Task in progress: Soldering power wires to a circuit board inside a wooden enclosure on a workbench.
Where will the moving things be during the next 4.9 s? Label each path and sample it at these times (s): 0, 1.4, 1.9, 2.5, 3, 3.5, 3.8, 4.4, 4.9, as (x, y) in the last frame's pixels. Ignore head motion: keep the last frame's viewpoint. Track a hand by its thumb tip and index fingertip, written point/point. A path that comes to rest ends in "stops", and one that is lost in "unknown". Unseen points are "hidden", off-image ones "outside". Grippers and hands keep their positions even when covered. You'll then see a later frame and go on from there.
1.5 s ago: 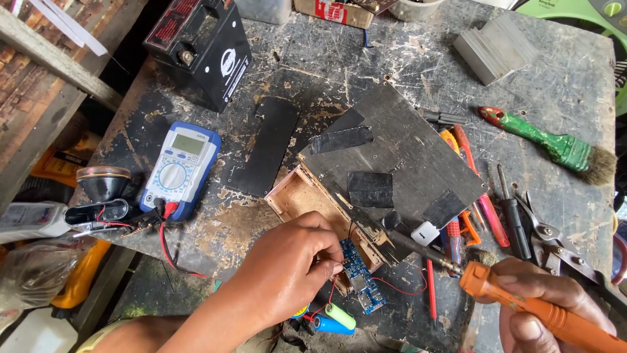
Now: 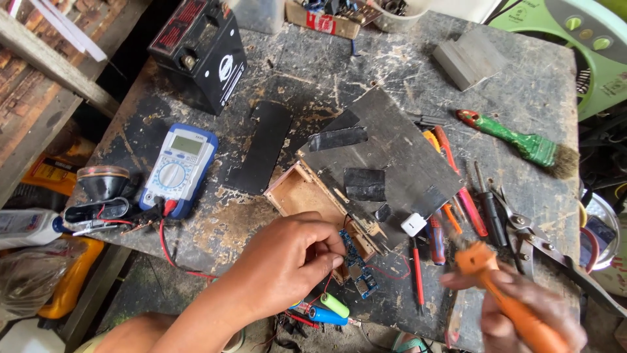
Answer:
orange soldering iron: (477, 263) (405, 249) (407, 234) (401, 234) (402, 234) (404, 232) (400, 233) (465, 251) (479, 279)
blue circuit board: (357, 265) (342, 262) (348, 255) stops
left hand: (338, 261)/(334, 267) (340, 288)/(348, 287) (346, 280)/(350, 274) (343, 276)/(348, 271) (342, 276)/(343, 275) (341, 285)/(347, 284) (332, 267)/(336, 265) (316, 264)/(334, 251) (330, 263)/(344, 251)
right hand: (486, 319)/(493, 278) (368, 296)/(386, 275) (362, 282)/(388, 257) (362, 286)/(383, 259) (362, 284)/(381, 259) (362, 283)/(388, 258) (359, 287)/(383, 256) (495, 320)/(495, 254) (516, 306)/(505, 278)

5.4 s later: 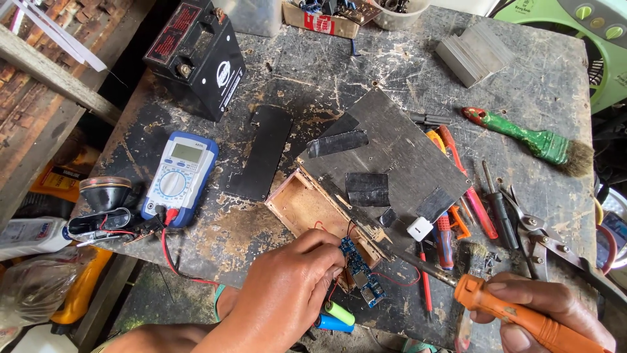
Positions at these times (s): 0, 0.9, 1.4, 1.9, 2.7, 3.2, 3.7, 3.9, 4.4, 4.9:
orange soldering iron: (472, 292) (434, 256) (412, 262) (409, 268) (424, 266) (426, 253) (421, 239) (414, 237) (420, 236) (409, 238)
blue circuit board: (362, 272) (362, 272) (351, 283) (360, 295) (381, 284) (382, 275) (367, 264) (361, 266) (363, 261) (363, 259)
green cylindrical battery: (340, 313) (340, 313) (340, 313) (341, 316) (348, 315) (349, 308) (345, 302) stops
blue cylindrical battery: (334, 324) (334, 324) (334, 324) (331, 332) (338, 336) (336, 333) (332, 330) stops
small white plug adapter: (419, 228) (419, 228) (419, 228) (423, 233) (430, 221) (430, 217) stops
left hand: (338, 273)/(350, 267) (339, 267)/(346, 265) (343, 266)/(351, 265) (349, 264)/(351, 266) (362, 254)/(363, 249) (364, 244)/(367, 242) (360, 237)/(364, 235) (358, 236)/(360, 234) (357, 234)/(358, 233) (350, 236)/(354, 234)
right hand: (505, 323)/(497, 288) (398, 303)/(405, 273) (371, 317)/(400, 286) (367, 325)/(391, 291) (379, 315)/(400, 279) (378, 303)/(403, 271) (380, 293)/(400, 259) (377, 293)/(394, 260) (384, 285)/(398, 256) (379, 284)/(387, 256)

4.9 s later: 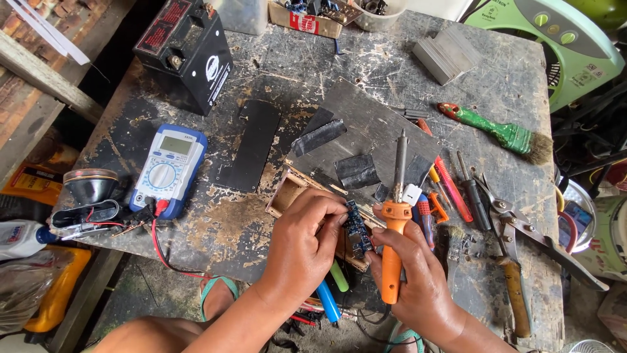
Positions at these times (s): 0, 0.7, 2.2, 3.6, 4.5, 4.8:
orange soldering iron: (396, 216) (401, 220) (400, 226) (482, 306) (397, 217) (403, 215)
left hand: (342, 216)/(345, 213) (332, 234)/(335, 231) (317, 238)/(315, 250) (332, 247)/(343, 228) (333, 251)/(340, 245) (332, 249)/(340, 250)
right hand: (369, 260)/(376, 233) (370, 263)/(379, 237) (372, 268)/(380, 243) outside/(507, 318) (355, 254)/(369, 243) (351, 257)/(372, 238)

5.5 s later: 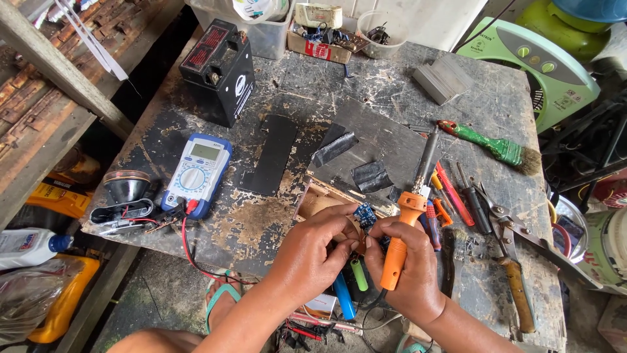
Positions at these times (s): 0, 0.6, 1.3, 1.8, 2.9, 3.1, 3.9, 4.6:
orange soldering iron: (411, 207) (405, 209) (412, 210) (485, 234) (492, 281) (471, 286) (459, 244) (409, 209)
left hand: (348, 244)/(354, 246) (352, 245)/(361, 242) (350, 246)/(355, 247) (358, 249)/(361, 240) (360, 254)/(362, 232) (359, 253)/(361, 237) (363, 246)/(365, 238) (366, 248)/(368, 247)
right hand: (372, 246)/(386, 229) (368, 246)/(380, 231) (369, 253)/(387, 230) (439, 268)/(462, 256) (512, 319)/(519, 290) (490, 324)/(490, 291) (441, 273)/(445, 267) (381, 246)/(399, 231)

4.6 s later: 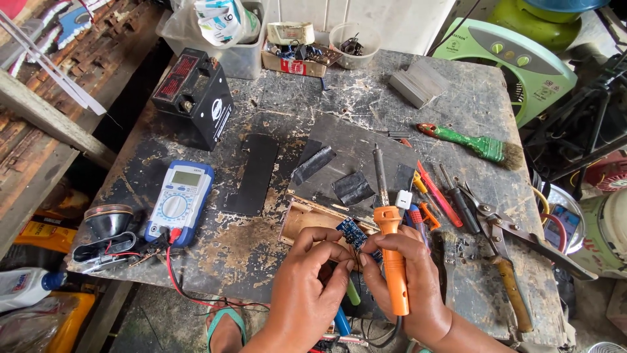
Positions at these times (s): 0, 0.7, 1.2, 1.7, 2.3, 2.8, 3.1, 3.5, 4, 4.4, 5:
orange soldering iron: (387, 220) (386, 221) (381, 223) (386, 224) (440, 244) (483, 286) (446, 307) (433, 308) (424, 307) (422, 305) (418, 301)
left hand: (350, 262)/(352, 261) (351, 267)/(354, 265) (355, 268)/(354, 267) (342, 264)/(340, 265) (339, 266)/(344, 248) (333, 266)/(347, 246) (336, 269)/(348, 242) (335, 271)/(346, 243) (339, 272)/(350, 245) (341, 270)/(350, 244) (345, 271)/(350, 245)
right hand: (364, 259)/(379, 244) (366, 262)/(376, 242) (365, 262)/(373, 244) (364, 268)/(371, 245) (418, 279)/(430, 265) (497, 328)/(486, 288) (459, 335)/(453, 311) (440, 335)/(436, 310) (432, 335)/(430, 312) (431, 333)/(428, 310) (431, 328)/(421, 307)

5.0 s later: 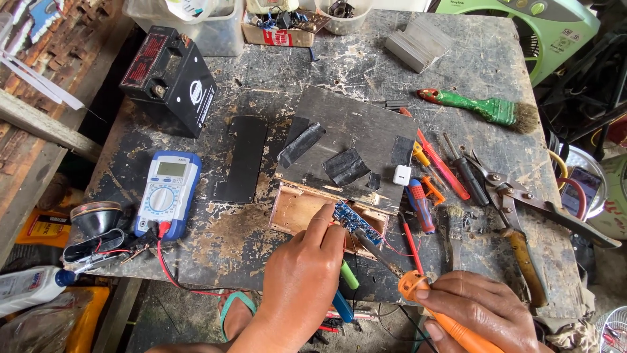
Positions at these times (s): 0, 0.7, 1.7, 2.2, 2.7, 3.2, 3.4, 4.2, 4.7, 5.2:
orange soldering iron: (414, 286) (412, 283) (408, 280) (407, 280) (408, 280) (406, 280) (410, 281) (444, 275) (531, 256) (494, 247)
right hand: (428, 315)/(418, 293) (428, 308)/(418, 291) (419, 310)/(413, 284) (420, 308)/(413, 285) (421, 309)/(411, 285) (419, 306)/(410, 282) (423, 311)/(414, 284) (459, 299)/(453, 279) (528, 298)/(547, 252) (498, 281)/(497, 256)

